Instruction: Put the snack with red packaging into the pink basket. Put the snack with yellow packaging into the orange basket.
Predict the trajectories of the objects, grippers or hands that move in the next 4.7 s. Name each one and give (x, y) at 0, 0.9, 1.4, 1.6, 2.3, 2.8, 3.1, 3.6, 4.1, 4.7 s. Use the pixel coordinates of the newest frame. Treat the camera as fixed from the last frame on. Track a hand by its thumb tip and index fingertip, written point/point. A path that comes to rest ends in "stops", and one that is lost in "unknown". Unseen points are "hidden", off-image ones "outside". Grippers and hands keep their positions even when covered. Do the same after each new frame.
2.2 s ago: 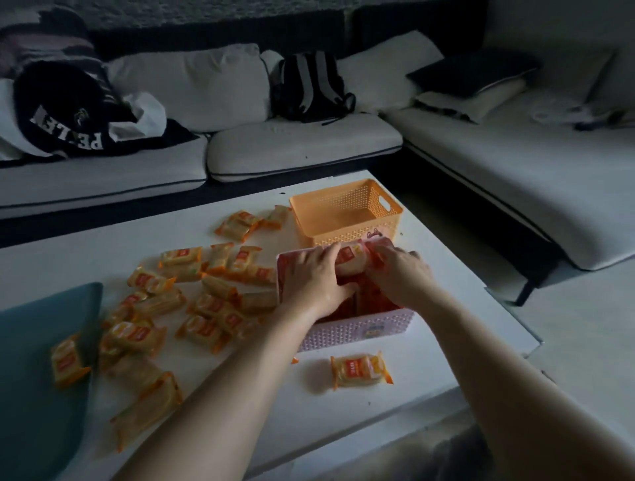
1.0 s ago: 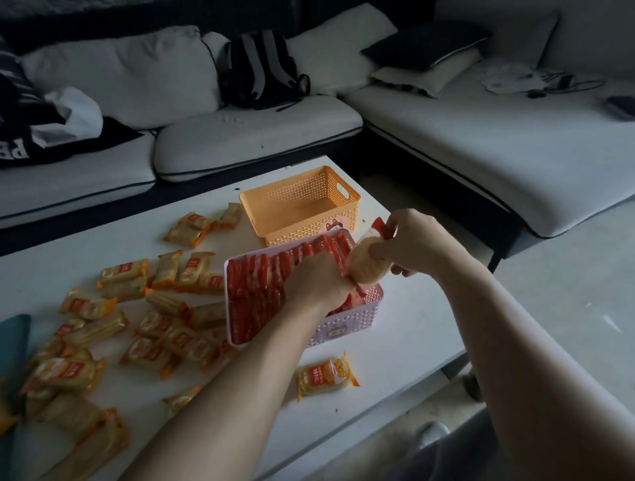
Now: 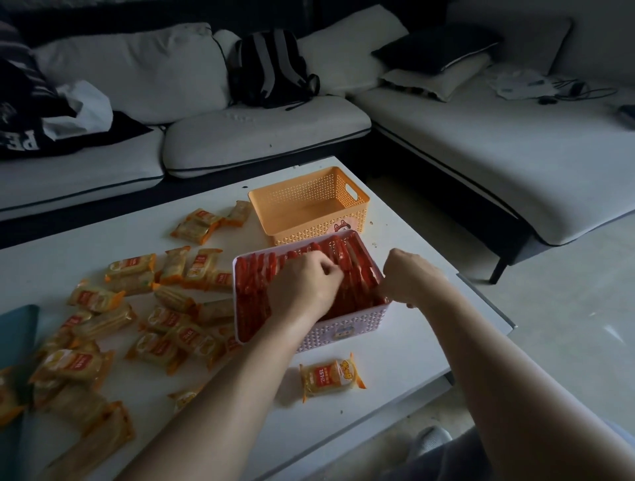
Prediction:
pink basket: (310, 295) (237, 244) (248, 163) (274, 170) (293, 201) stops
orange basket: (309, 206) (309, 206) (302, 212) (312, 223) (330, 253) (334, 260) stops
yellow snack packet: (330, 377) (330, 377) (330, 377) (330, 377) (330, 377) (336, 384) (306, 375) (260, 362) hidden hidden
yellow snack packet: hidden (195, 415) (195, 415) (195, 415) (195, 415) (195, 415) (208, 415) (136, 418) (110, 408) (135, 393)
bunch of yellow snack packets: hidden hidden hidden hidden hidden hidden hidden (181, 377) (118, 403) (85, 373)
left hand: (336, 265)/(332, 276) (149, 259)/(172, 270) (190, 173)/(202, 183) (230, 169)/(234, 182) (248, 220)/(253, 227) (169, 425)/(209, 396) (174, 441)/(186, 405) (122, 457)/(91, 413) (97, 392)/(87, 396) (127, 396)/(114, 390)
right hand: (382, 287)/(387, 281) (330, 220)/(313, 208) (268, 254)/(295, 252) (271, 275)/(280, 270) (266, 281)/(281, 267) (298, 388)/(307, 374) (242, 333)/(242, 341) (211, 378)/(235, 331) (187, 389)/(169, 362) (137, 366)/(148, 336)

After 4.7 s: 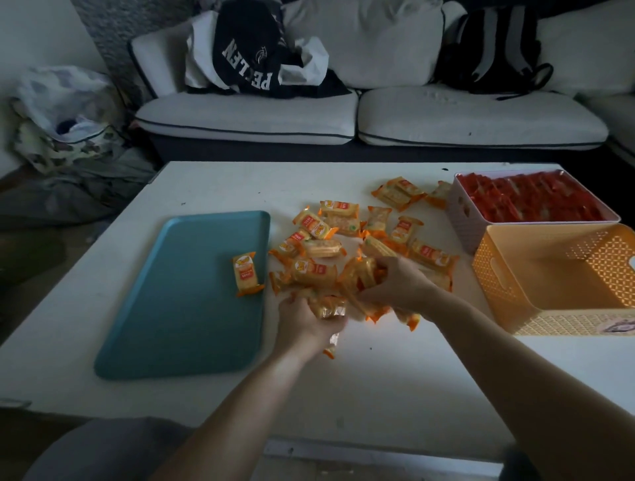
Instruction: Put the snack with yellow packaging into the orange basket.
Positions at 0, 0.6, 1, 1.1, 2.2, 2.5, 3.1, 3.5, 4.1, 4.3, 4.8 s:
orange basket: (561, 279) (561, 279) (561, 279) (561, 279) (556, 330) (566, 320) stops
bunch of yellow snack packets: (369, 288) (406, 301) (616, 240) (615, 270) (622, 316) (622, 316) hidden hidden hidden hidden hidden
yellow snack packet: hidden hidden hidden hidden (556, 278) (498, 261) (477, 288) (474, 291) (479, 279) (477, 291) (483, 288)
left hand: (349, 318)/(330, 307) (370, 268)/(343, 267) (560, 190)/(506, 204) (580, 198)/(509, 200) (498, 291)/(481, 294) (478, 256)/(490, 260) (482, 291)/(467, 266) (479, 277)/(475, 259) (483, 287)/(488, 268) (492, 305)/(484, 285) (507, 296)/(488, 266)
right hand: (359, 297)/(366, 276) (378, 296)/(381, 277) (581, 208)/(563, 239) (595, 227)/(631, 241) (569, 250)/(563, 251) (510, 266)/(514, 257) (484, 317)/(502, 311) (550, 327)/(521, 305) (485, 298)/(494, 297) (496, 311)/(495, 310) (515, 276)/(526, 279)

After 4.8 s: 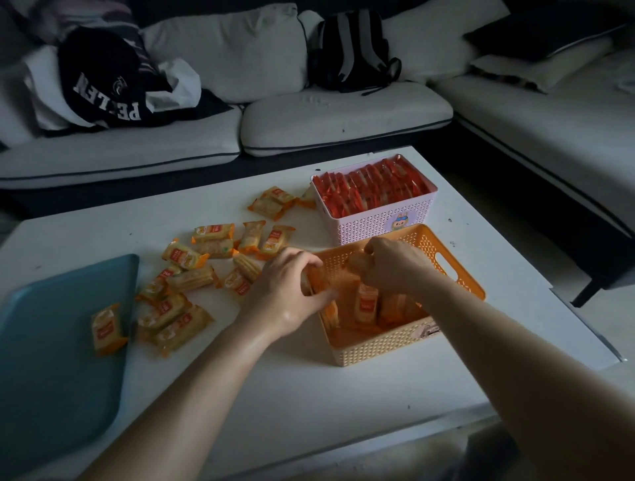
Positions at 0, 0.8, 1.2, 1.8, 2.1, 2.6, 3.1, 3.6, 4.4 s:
yellow snack packet: (361, 264) (338, 326) stops
yellow snack packet: (366, 301) (364, 301) (363, 301) (348, 259) (337, 258) (337, 281) (336, 279) hidden hidden
yellow snack packet: hidden hidden hidden (392, 304) (392, 304) (393, 301) (373, 297) (340, 294) hidden
left hand: (336, 287)/(321, 263) (334, 308)/(347, 316) (319, 269)/(331, 284) (324, 250)/(337, 235) (351, 271)/(355, 245) (344, 267)/(341, 255) (321, 248)/(333, 252) (324, 273)/(345, 265) (348, 269)/(369, 263)
right hand: (355, 263)/(368, 263) (351, 319)/(348, 327) (356, 314)/(349, 286) (336, 270)/(350, 229) (334, 249)/(346, 275) (387, 285)/(392, 267) (365, 276)/(374, 268) (349, 291)/(346, 296) (436, 304)/(431, 290)

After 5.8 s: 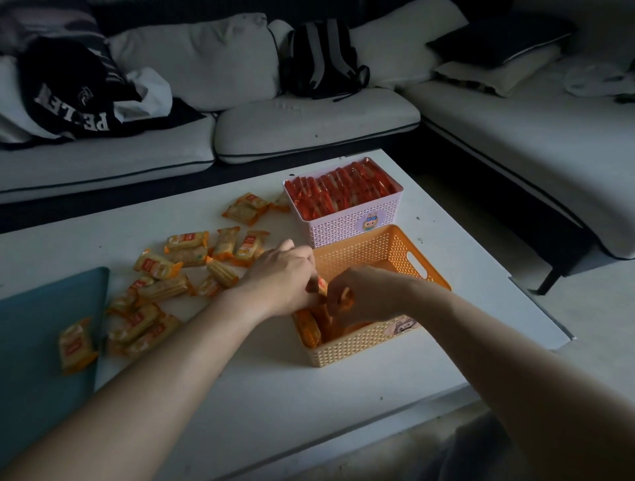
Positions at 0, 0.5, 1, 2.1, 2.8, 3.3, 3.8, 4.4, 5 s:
bunch of yellow snack packets: (142, 329) (142, 329) (142, 329) (142, 329) (142, 329) (136, 334) (154, 328) (153, 341) (94, 341)
left hand: (326, 293)/(317, 290) (314, 291)/(316, 285) (325, 281)/(327, 270) (305, 253)/(308, 251) (246, 276)/(251, 276) (137, 350)/(125, 312) (151, 327)/(141, 314) (174, 335)/(150, 313) (110, 342)/(94, 341)
right hand: (335, 315)/(323, 304) (326, 324)/(315, 281) (340, 290)/(334, 285) (345, 249)/(351, 239) (302, 255)/(287, 250) (224, 314)/(240, 266) (178, 290)/(191, 275) (197, 287)/(221, 253) (156, 318)/(149, 276)

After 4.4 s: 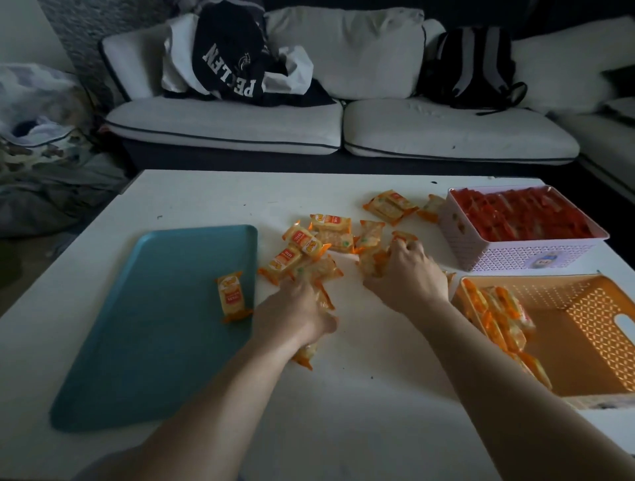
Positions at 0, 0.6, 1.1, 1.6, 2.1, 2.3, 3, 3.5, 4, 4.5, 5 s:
bunch of yellow snack packets: (310, 317) (254, 298) (291, 295) (314, 323) (530, 271) (630, 290) (585, 352) hidden hidden hidden hidden
left hand: (336, 320)/(308, 287) (268, 304)/(253, 297) (294, 307)/(281, 298) (310, 304)/(295, 304) (522, 275)/(467, 238) outside/(622, 271) (529, 301)/(550, 290) (522, 311)/(528, 285) (527, 306)/(532, 283) (572, 323)/(538, 316) (554, 331)/(559, 310)
right hand: (366, 277)/(392, 249) (314, 295)/(309, 249) (323, 337)/(303, 283) (324, 374)/(319, 317) (572, 290)/(555, 225) outside (549, 313)/(545, 294) (569, 320)/(535, 294) (552, 332)/(529, 312) (566, 349)/(556, 317) (591, 335)/(565, 324)

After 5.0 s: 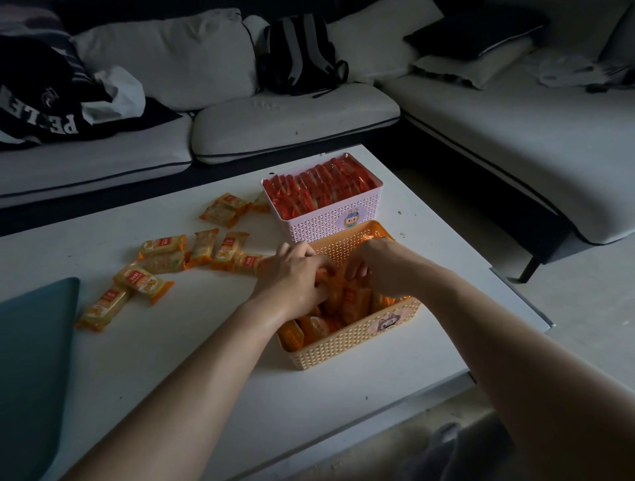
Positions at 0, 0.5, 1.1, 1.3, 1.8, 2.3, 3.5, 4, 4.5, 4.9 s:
yellow snack packet: hidden hidden (372, 286) (367, 287) (369, 288) (349, 295) hidden hidden hidden hidden
yellow snack packet: hidden hidden hidden hidden hidden hidden (364, 268) (345, 272) (337, 274) hidden
left hand: (329, 283)/(336, 263) (334, 279)/(327, 273) (346, 308)/(338, 292) (347, 302)/(339, 300) (338, 303)/(343, 305) (342, 290)/(352, 273) (308, 267)/(328, 262) (336, 272)/(337, 251) (341, 281)/(337, 259) (352, 279)/(335, 283)
right hand: (361, 275)/(344, 272) (354, 282)/(336, 283) (369, 255)/(356, 251) (360, 297)/(347, 275) (387, 256)/(372, 257) (358, 282)/(348, 279) (368, 265)/(352, 237) (357, 273)/(330, 264) (350, 287)/(362, 289) (349, 305)/(371, 304)

